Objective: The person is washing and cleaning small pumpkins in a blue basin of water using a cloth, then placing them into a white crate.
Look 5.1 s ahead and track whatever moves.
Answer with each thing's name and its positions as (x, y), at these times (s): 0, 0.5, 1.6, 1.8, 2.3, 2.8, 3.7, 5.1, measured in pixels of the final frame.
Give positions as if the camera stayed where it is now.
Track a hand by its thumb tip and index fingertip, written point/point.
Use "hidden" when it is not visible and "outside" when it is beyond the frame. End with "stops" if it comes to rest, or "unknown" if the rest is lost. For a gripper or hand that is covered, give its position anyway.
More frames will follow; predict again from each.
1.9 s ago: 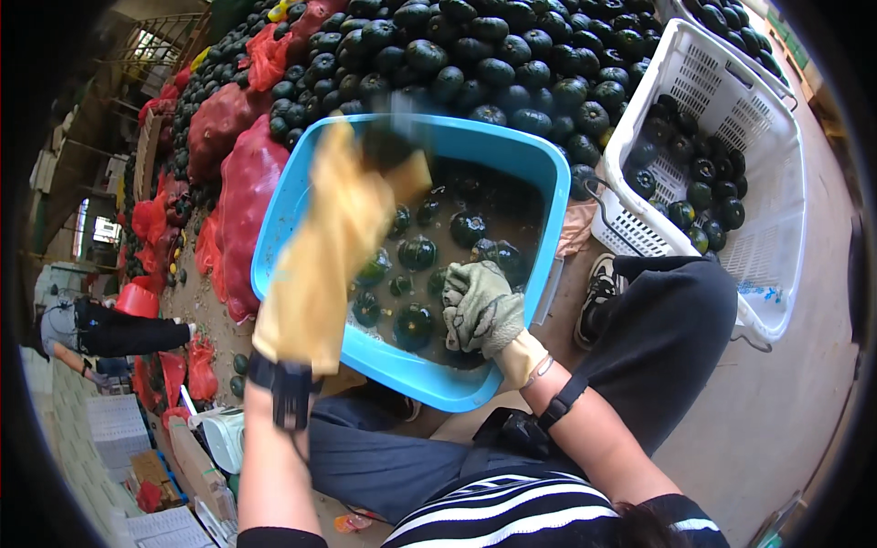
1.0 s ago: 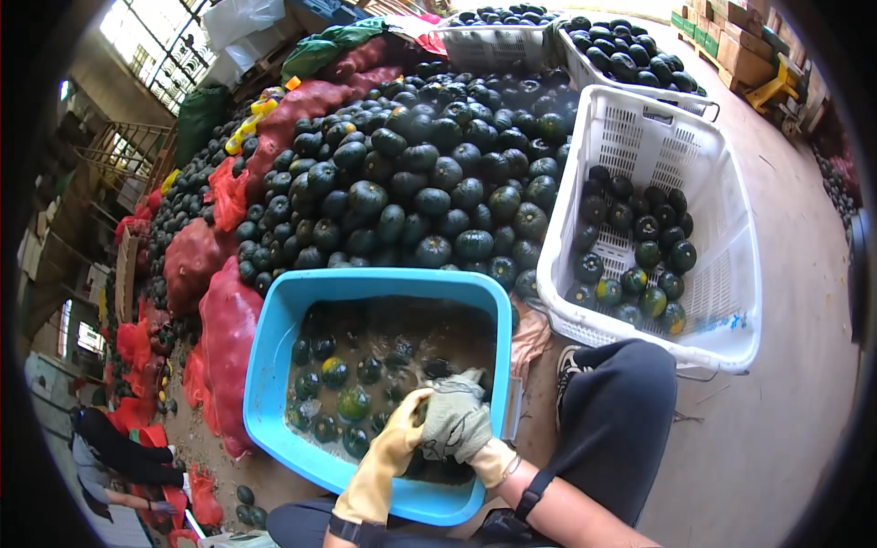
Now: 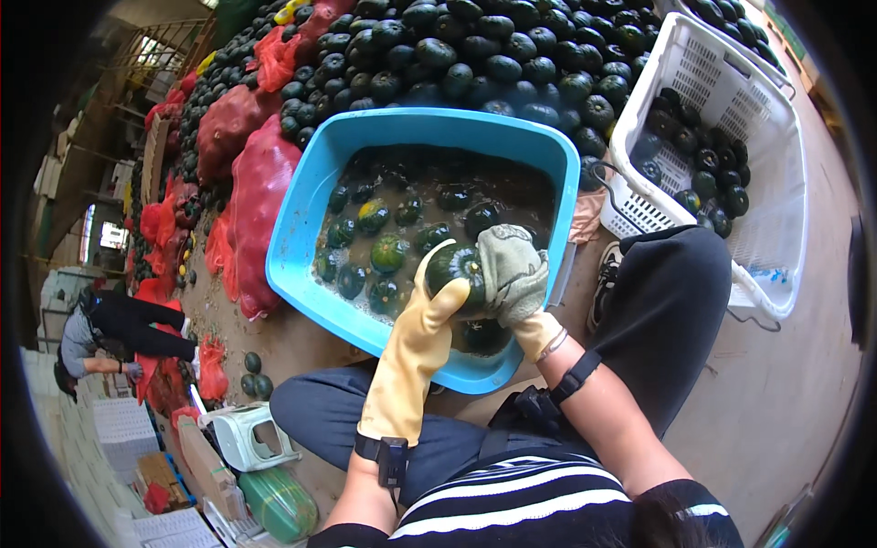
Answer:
grey-green cloth: (513, 271) (500, 278) (501, 278) (508, 281) (502, 298) (482, 297) (491, 270) (492, 296)
round dark green pumpkin: hidden hidden hidden hidden hidden hidden (438, 283) (449, 316)
left hand: (455, 289)/(455, 247) (448, 272)/(452, 247) (451, 287)/(432, 244) (467, 313)/(438, 244) (395, 87)/(407, 87) (449, 232)/(437, 197) (476, 301)/(440, 252) (438, 243)/(446, 262)
right hand: (463, 271)/(476, 255) (466, 284)/(476, 269) (459, 286)/(469, 264) (460, 300)/(471, 272) (455, 314)/(463, 299) (457, 302)/(465, 289) (463, 301)/(469, 280) (459, 328)/(440, 290)

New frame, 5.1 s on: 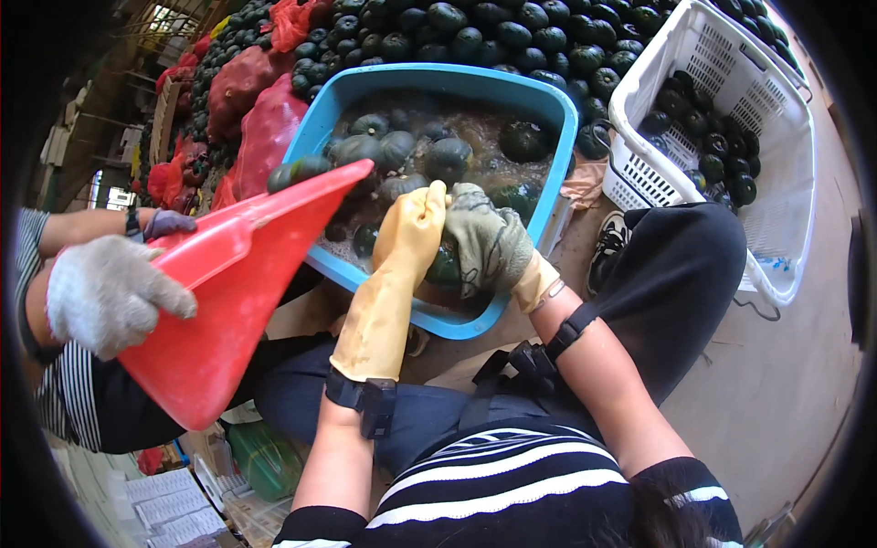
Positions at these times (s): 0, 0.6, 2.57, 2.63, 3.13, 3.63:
grey-green cloth: (486, 240) (520, 217) (495, 235) (489, 236) (495, 249) (495, 220)
round dark green pumpkin: (443, 258) (463, 211) (435, 245) (427, 225) hidden hidden
left hand: (439, 185)/(447, 208) (477, 232)/(424, 184) (440, 232)/(431, 202) (417, 206)/(430, 190) (475, 191)/(469, 160) (456, 218)/(451, 210)
right hand: (451, 269)/(436, 228) (469, 209)/(472, 204) (455, 220)/(451, 220) (446, 216)/(439, 224) (471, 235)/(476, 236) (459, 207)/(454, 207)

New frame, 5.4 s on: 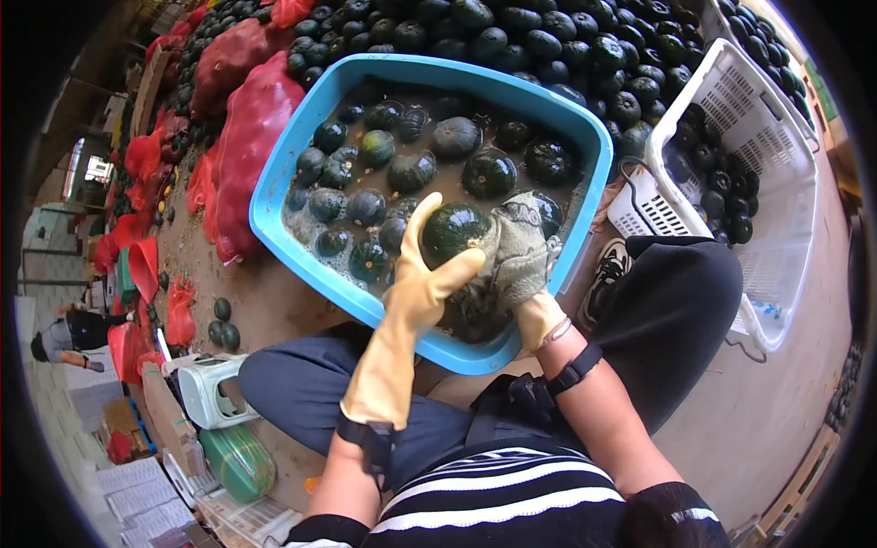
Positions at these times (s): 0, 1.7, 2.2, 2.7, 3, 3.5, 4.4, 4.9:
grey-green cloth: (513, 256) (473, 273) (499, 254) (527, 242) (494, 264) (522, 278) (506, 267) (506, 279)
green pumpkin with a yellow patch: hidden (466, 147) (468, 234) (473, 249) (457, 272) (471, 274) (453, 255) (459, 277)
left hand: (483, 261)/(436, 202) (477, 162)/(454, 131) (490, 260)/(460, 179) (489, 260)/(460, 229) (452, 223)/(456, 230) (455, 194)/(478, 194) (464, 246)/(440, 207) (432, 197)/(461, 185)
right hand: (473, 238)/(488, 234) (487, 259)/(486, 244) (464, 254)/(472, 233) (493, 226)/(499, 219) (470, 255)/(473, 238) (469, 276)/(480, 228) (456, 266)/(467, 233) (447, 299)/(462, 241)

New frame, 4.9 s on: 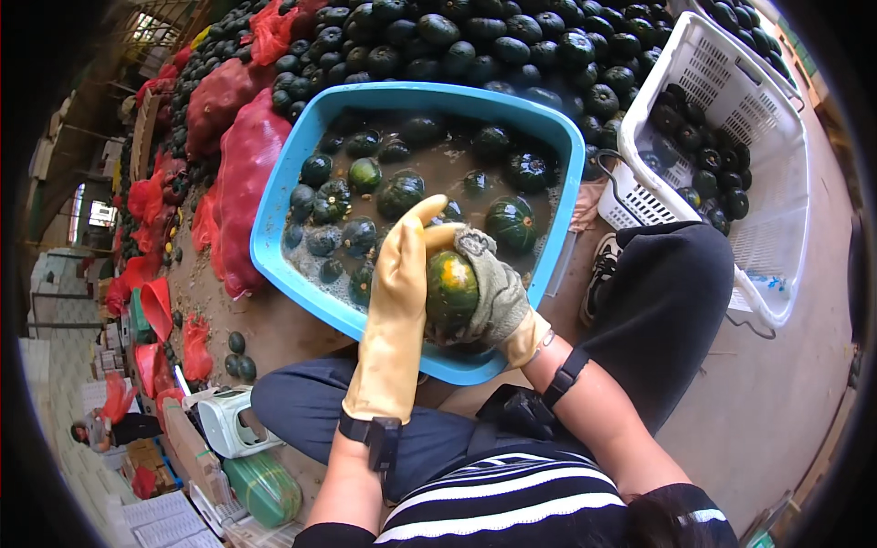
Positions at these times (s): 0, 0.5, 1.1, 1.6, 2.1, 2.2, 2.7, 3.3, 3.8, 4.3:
grey-green cloth: (493, 288) (488, 277) (472, 299) (489, 290) (513, 254) (525, 276) (488, 279) (480, 280) (510, 271) (512, 276)
green pumpkin with a yellow patch: (451, 290) (451, 283) (762, 196) stops
larger ribbed green pumpkin: hidden hidden hidden (486, 202) (461, 283) (463, 272) (435, 292) (440, 305) (455, 268) (461, 300)
left hand: (412, 219)/(441, 203) (471, 305)/(439, 250) (479, 116)/(468, 108) (494, 188)/(478, 177) (457, 259)/(448, 220) (421, 243)/(432, 220) (420, 258)/(425, 244) (435, 241)/(452, 250) (480, 275)/(429, 220) (450, 290)/(467, 255)
right hand: (440, 312)/(448, 257) (445, 309)/(454, 279) (444, 279)/(457, 282) (497, 256)/(488, 254) (461, 267)/(466, 234) (473, 257)/(472, 239) (450, 286)/(456, 255) (463, 312)/(437, 259) (463, 264)/(472, 227) (477, 291)/(483, 248)

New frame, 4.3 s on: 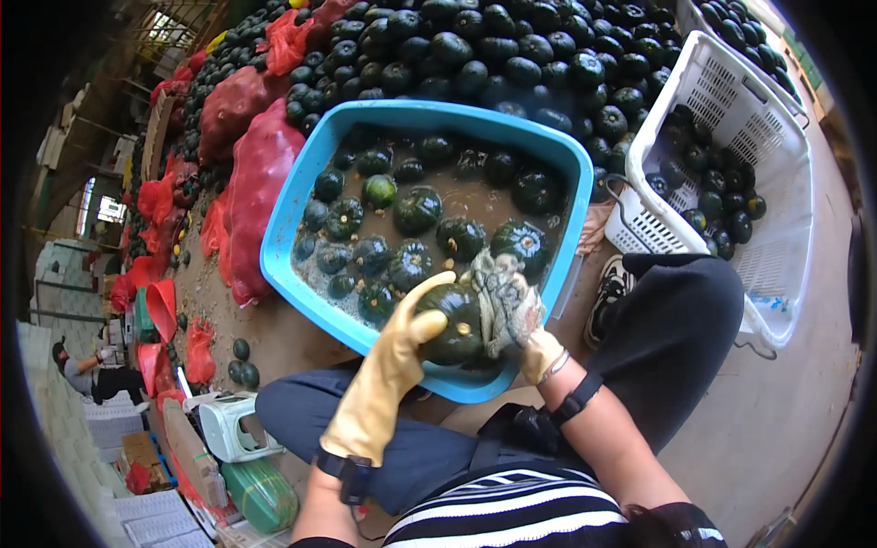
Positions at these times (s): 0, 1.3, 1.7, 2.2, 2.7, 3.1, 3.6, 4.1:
grey-green cloth: (502, 299) (516, 296) (493, 301) (478, 298) (464, 305) (481, 299) (477, 266) (479, 285)
small ribbed green pumpkin: hidden (482, 286) (443, 283) (439, 288) (436, 300) (467, 279) (452, 289) (622, 129)
left hand: (440, 316)/(456, 280) (489, 302)/(480, 235) (462, 294)/(431, 261) (464, 303)/(436, 266) (439, 249)/(457, 260) (450, 255)/(461, 251) (433, 292)/(441, 264) (579, 122)/(561, 122)
right hand: (467, 314)/(473, 272) (467, 287)/(464, 256) (467, 287)/(466, 275) (465, 257)/(467, 258) (453, 277)/(435, 271) (499, 249)/(477, 253) (444, 276)/(443, 268) (465, 263)/(457, 268)

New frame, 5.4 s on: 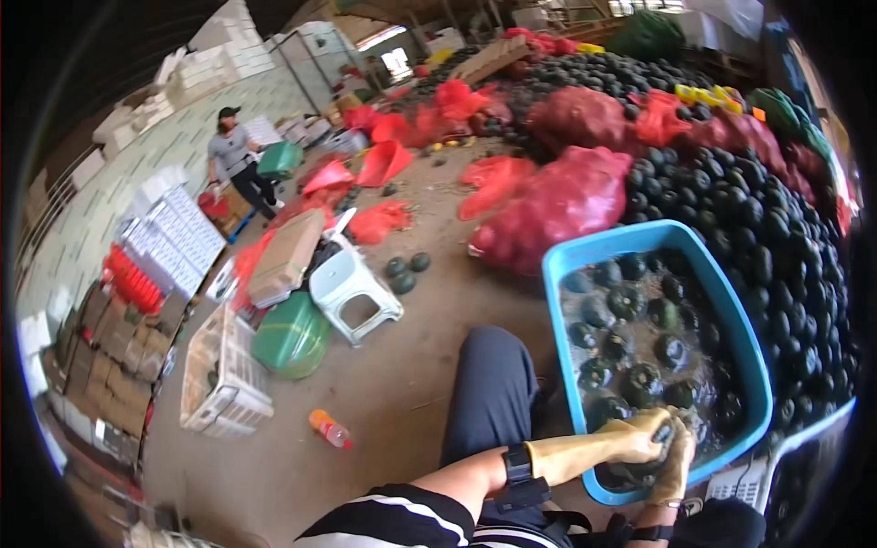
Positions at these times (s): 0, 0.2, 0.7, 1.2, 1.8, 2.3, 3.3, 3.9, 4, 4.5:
grey-green cloth: (684, 427) (671, 407) (672, 423) (638, 433) (676, 423) (668, 421) (644, 450) stops
small glossy green pumpkin: (662, 434) (648, 398) (653, 430) (657, 404) (647, 411) (653, 413) (652, 418) (661, 414) (739, 422) hidden
left hand: (664, 444)/(665, 415) (660, 418)/(654, 386) (663, 413)/(662, 407) (693, 371)/(679, 405) (644, 427)/(655, 390) (663, 393)/(660, 395) (662, 434)/(671, 403) (682, 414)/(691, 405) (746, 428)/(748, 408) (713, 375)/(717, 369)
right hand: (676, 417)/(673, 410) (673, 407)/(670, 397) (672, 409)/(665, 406) (678, 414)/(666, 394) (663, 405)/(660, 404) (657, 409)/(660, 406) (682, 415)/(668, 413) (662, 408)/(652, 404) (648, 426)/(652, 404) (664, 431)/(661, 422)

